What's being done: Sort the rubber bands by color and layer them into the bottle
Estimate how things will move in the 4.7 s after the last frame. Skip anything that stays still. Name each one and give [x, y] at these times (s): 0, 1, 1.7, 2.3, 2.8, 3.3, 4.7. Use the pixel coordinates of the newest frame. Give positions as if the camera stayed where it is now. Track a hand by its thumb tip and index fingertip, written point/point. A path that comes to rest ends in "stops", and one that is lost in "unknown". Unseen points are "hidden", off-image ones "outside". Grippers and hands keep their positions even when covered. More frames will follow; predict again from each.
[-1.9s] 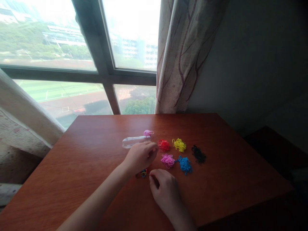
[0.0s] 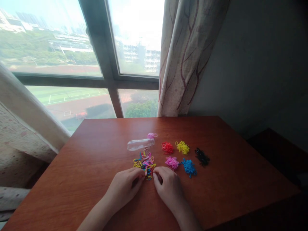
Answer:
black rubber band: [154, 173] [156, 173] [206, 161] hidden hidden hidden hidden
left hand: [141, 177]/[144, 180] [138, 174]/[141, 176] [138, 174]/[141, 177] [134, 177]/[136, 181] [134, 176]/[136, 179] [141, 170]/[143, 170] [139, 173]/[141, 174]
right hand: [158, 174]/[154, 177] [160, 176]/[157, 176] [209, 163]/[209, 162] [167, 172]/[163, 172] [162, 179]/[158, 179] stops

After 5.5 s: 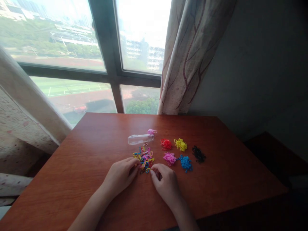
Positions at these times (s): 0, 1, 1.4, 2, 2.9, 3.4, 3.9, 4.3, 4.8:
yellow rubber band: [148, 170] [176, 145] [175, 141] hidden hidden hidden hidden hidden hidden
black rubber band: hidden hidden hidden hidden [145, 175] [147, 174] [171, 168] [201, 155] hidden
left hand: [137, 167]/[139, 168] [137, 167]/[140, 169] [137, 168]/[139, 170] [137, 171]/[140, 174] [139, 172]/[143, 175] [142, 174]/[145, 176] [141, 171]/[144, 173] stops
right hand: [154, 171]/[151, 174] [178, 151]/[177, 151] [159, 171]/[156, 174] [160, 172]/[156, 174] [158, 173]/[154, 176] [152, 176]/[149, 175] [175, 169]/[173, 168] [204, 155]/[203, 155] [177, 162]/[173, 161]

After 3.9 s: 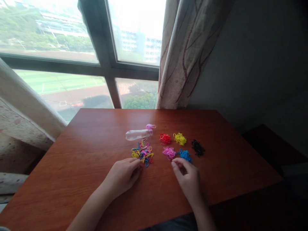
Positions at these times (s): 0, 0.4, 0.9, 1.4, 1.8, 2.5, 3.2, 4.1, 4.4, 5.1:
black rubber band: [170, 162] [200, 149] hidden hidden hidden hidden hidden hidden hidden hidden
blue rubber band: [147, 165] [147, 165] [147, 165] [147, 162] [148, 162] [181, 153] hidden hidden hidden hidden
red rubber band: hidden hidden hidden hidden hidden hidden [150, 162] [151, 164] [161, 153] hidden
left hand: [139, 167]/[143, 169] [139, 167]/[143, 169] [139, 167]/[143, 168] [144, 166]/[145, 169] [143, 166]/[147, 166] [179, 156]/[181, 156] [132, 166]/[136, 167] [136, 168]/[139, 171] stops
right hand: [174, 163]/[172, 163] [203, 148]/[202, 149] [176, 157]/[172, 155] [160, 166]/[156, 167] [160, 167]/[156, 169] [162, 171]/[158, 172] [170, 163]/[166, 163] [153, 165]/[151, 167] [161, 154]/[159, 154] [160, 154]/[157, 155]

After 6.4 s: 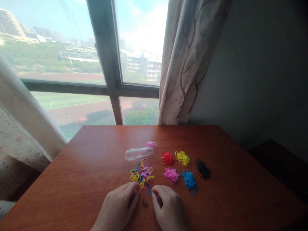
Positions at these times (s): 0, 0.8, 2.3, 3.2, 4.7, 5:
red rubber band: [141, 188] [163, 159] hidden hidden hidden hidden
black rubber band: [145, 204] [145, 204] [207, 173] hidden hidden hidden
left hand: [135, 191]/[139, 192] [158, 164]/[159, 168] [141, 193]/[145, 194] [140, 192]/[143, 194] [141, 188]/[143, 187] [141, 190]/[144, 189]
right hand: [157, 195]/[152, 196] [152, 206]/[149, 208] [210, 173]/[209, 173] [166, 190]/[163, 192] [160, 194]/[156, 198] [160, 194]/[156, 198]

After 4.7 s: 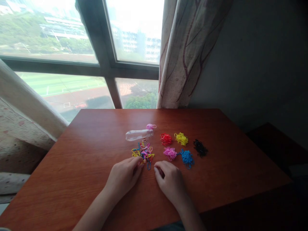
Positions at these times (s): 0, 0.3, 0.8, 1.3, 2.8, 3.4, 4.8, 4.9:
left hand: [141, 164]/[143, 163] [141, 165]/[144, 165] [142, 166]/[146, 166] [141, 166]/[144, 165] [138, 166]/[140, 166] [138, 165]/[141, 165] [136, 161]/[137, 160] [135, 161]/[138, 160]

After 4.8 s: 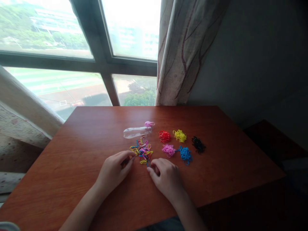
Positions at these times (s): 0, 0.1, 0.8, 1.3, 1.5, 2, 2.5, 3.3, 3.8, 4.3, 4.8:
blue rubber band: [148, 165] [148, 165] [172, 160] [188, 156] hidden hidden hidden hidden hidden hidden hidden
left hand: [134, 158]/[135, 158] [133, 158]/[136, 157] [134, 162]/[137, 163] [135, 162]/[140, 161] [135, 162]/[140, 162] [135, 163]/[139, 162] [135, 162]/[138, 162] [139, 165]/[143, 165] [140, 165]/[142, 168] [140, 166]/[145, 166] [138, 166]/[144, 165]
right hand: [151, 168]/[153, 170] [151, 168]/[151, 169] [176, 163]/[174, 164] [191, 156]/[191, 155] [184, 158]/[181, 153] [179, 160]/[174, 151] [178, 160]/[174, 157] [155, 164]/[151, 166] [154, 164]/[150, 165] [152, 166]/[147, 165] [152, 166]/[148, 167]

